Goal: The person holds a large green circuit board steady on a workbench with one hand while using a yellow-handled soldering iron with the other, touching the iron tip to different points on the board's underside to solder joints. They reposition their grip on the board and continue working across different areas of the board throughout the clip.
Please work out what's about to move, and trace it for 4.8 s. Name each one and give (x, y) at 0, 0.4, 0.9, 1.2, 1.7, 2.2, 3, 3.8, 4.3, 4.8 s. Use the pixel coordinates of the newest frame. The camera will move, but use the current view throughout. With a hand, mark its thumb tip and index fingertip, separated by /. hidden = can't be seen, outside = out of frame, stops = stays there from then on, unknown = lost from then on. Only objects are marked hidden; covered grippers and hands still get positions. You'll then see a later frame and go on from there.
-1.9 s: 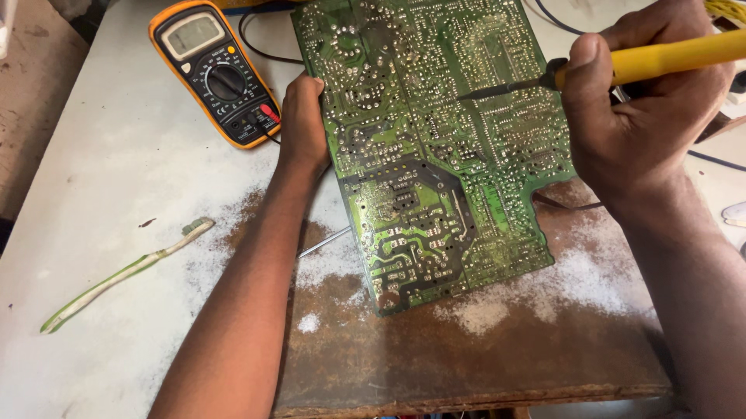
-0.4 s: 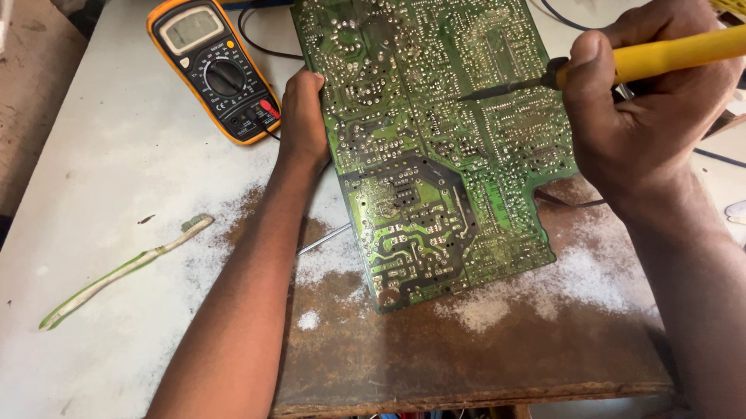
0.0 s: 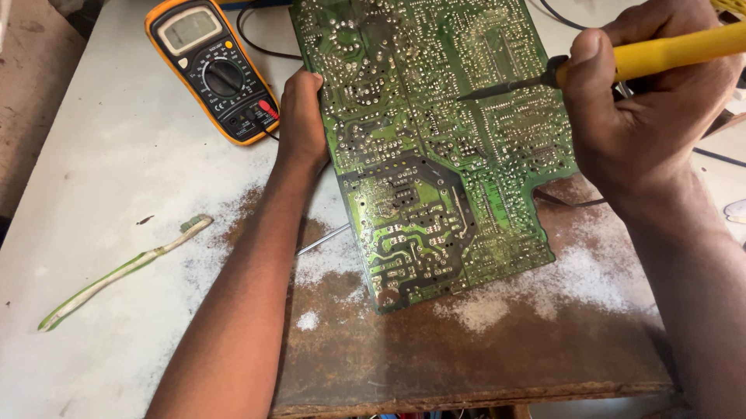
right hand: (598, 52)/(609, 54) (596, 61)/(610, 62) (605, 62)/(616, 63) (607, 66)/(617, 69) (606, 61)/(616, 64) (607, 69)/(619, 63) (600, 64)/(615, 66) (603, 61)/(617, 61) (607, 68)/(621, 63) (610, 68)/(623, 61)

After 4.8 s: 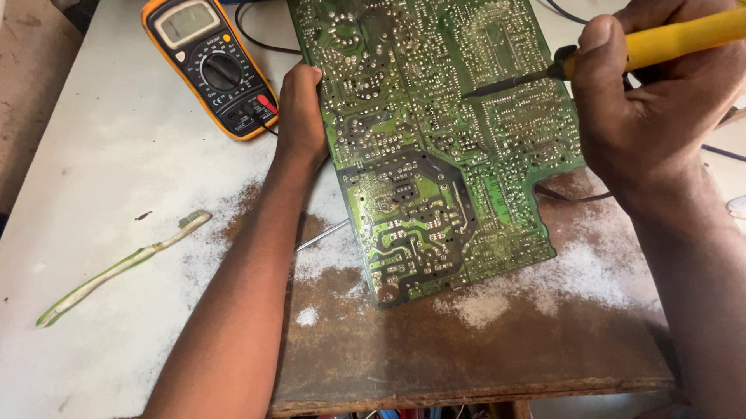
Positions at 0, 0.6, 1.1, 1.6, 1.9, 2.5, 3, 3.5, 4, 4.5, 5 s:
left hand: (318, 73)/(323, 84) (318, 72)/(324, 78) (309, 68)/(329, 91) (324, 77)/(324, 78) (335, 82)/(325, 72) (336, 84)/(326, 76) (332, 84)/(325, 79) (331, 82)/(323, 76) (335, 86)/(324, 77) (338, 88)/(323, 77) (317, 71)/(329, 89)
right hand: (612, 63)/(626, 55) (606, 57)/(621, 51) (605, 57)/(618, 56) (608, 59)/(624, 59) (610, 56)/(626, 55) (610, 49)/(629, 46) (599, 50)/(623, 54) (609, 52)/(630, 56) (614, 57)/(625, 58) (607, 48)/(622, 55) (604, 43)/(624, 56)

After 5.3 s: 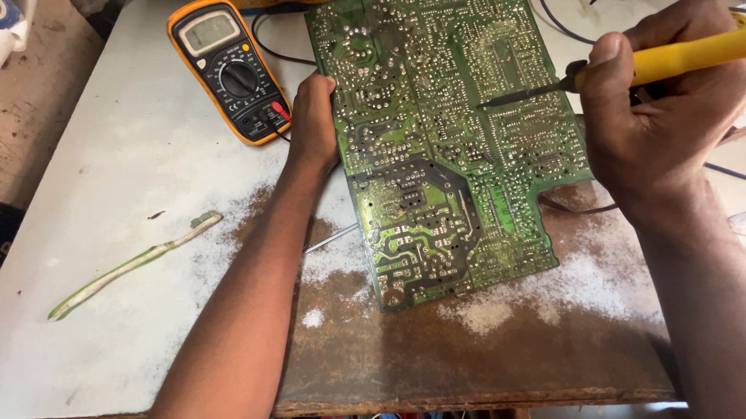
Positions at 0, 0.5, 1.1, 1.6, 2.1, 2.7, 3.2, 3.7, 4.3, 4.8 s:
yellow-handled soldering iron: (648, 65) (642, 70) (643, 70) (632, 70) (627, 59) (621, 72) (636, 65) (624, 71) (674, 46) (665, 56)
large green circuit board: (448, 136) (448, 136) (448, 135) (444, 131) (435, 125) (439, 129) (444, 126) stops
left hand: (337, 89)/(332, 88) (341, 92)/(332, 86) (335, 86)/(333, 86) (341, 91)/(332, 83) (322, 78)/(327, 80) (322, 74)/(331, 87) (339, 82)/(335, 79) (333, 76)/(332, 83) (342, 85)/(335, 80) (342, 85)/(335, 80)
right hand: (619, 67)/(633, 70) (608, 70)/(624, 71) (612, 74)/(626, 69) (593, 60)/(615, 73) (597, 46)/(604, 67) (575, 42)/(599, 75) (604, 59)/(613, 79) (581, 57)/(604, 83) (624, 35)/(645, 70) (630, 40)/(640, 68)

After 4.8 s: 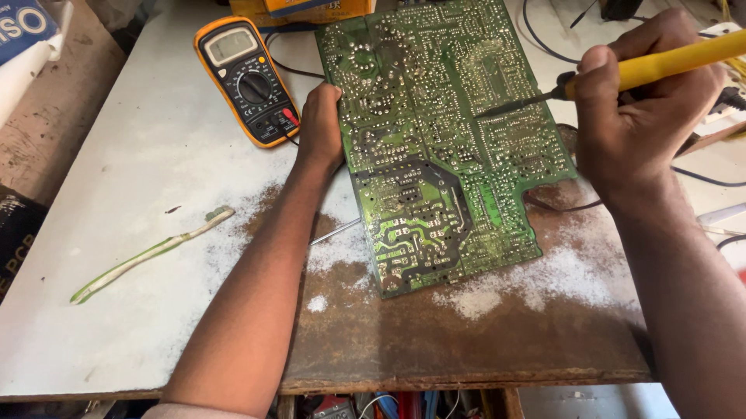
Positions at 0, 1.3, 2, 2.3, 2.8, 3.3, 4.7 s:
yellow-handled soldering iron: (635, 72) (606, 90) (588, 90) (587, 90) (586, 90) (585, 91) (591, 87)
right hand: (604, 58)/(614, 83) (570, 79)/(587, 89) (555, 80)/(571, 91) (552, 82)/(567, 93) (551, 79)/(565, 91) (554, 80)/(563, 91) (565, 77)/(574, 86)

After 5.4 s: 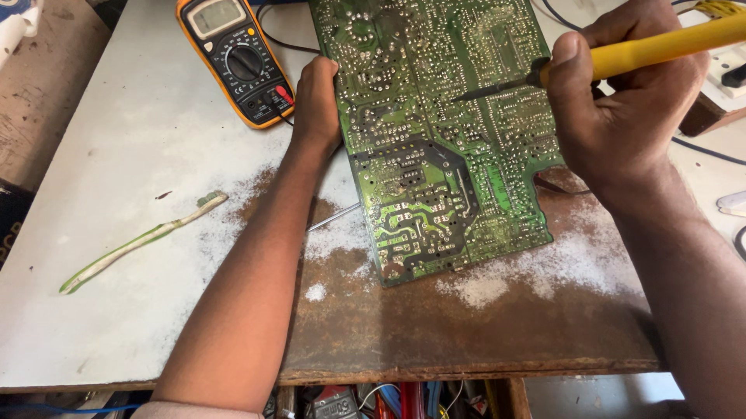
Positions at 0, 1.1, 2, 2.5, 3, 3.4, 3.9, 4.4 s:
yellow-handled soldering iron: (608, 61) (611, 58) (612, 57) (612, 57) (635, 48) (639, 47) (642, 46) (631, 51)
large green circuit board: (446, 118) (446, 118) (448, 115) (449, 116) (454, 114) (463, 111) stops
left hand: (344, 77)/(334, 72) (349, 81)/(334, 71) (349, 77)/(335, 72) (348, 76)/(335, 69) (350, 76)/(340, 71) (359, 74)/(352, 62) (356, 69)/(352, 65) (360, 75)/(350, 64)
right hand: (579, 47)/(585, 60) (581, 45)/(589, 57) (575, 48)/(591, 60) (582, 56)/(595, 55) (602, 57)/(616, 57) (608, 65)/(607, 54) (606, 58)/(611, 49) (595, 58)/(611, 45)

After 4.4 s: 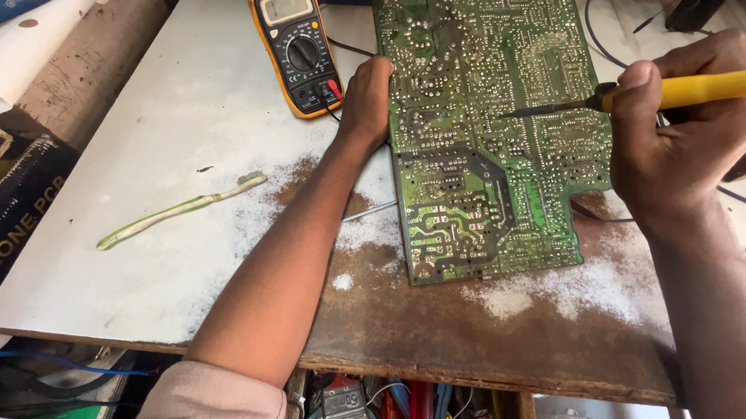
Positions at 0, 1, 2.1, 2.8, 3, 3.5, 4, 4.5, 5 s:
yellow-handled soldering iron: (675, 92) (669, 93) (669, 93) (671, 93) (670, 94) (671, 95) (666, 95) (669, 92) (687, 24)
right hand: (639, 94)/(655, 84) (635, 83)/(652, 89) (628, 83)/(647, 95) (629, 79)/(649, 92) (632, 77)/(651, 89) (634, 88)/(649, 96) (629, 83)/(648, 94) (630, 77)/(650, 90) (640, 11)/(643, 45)

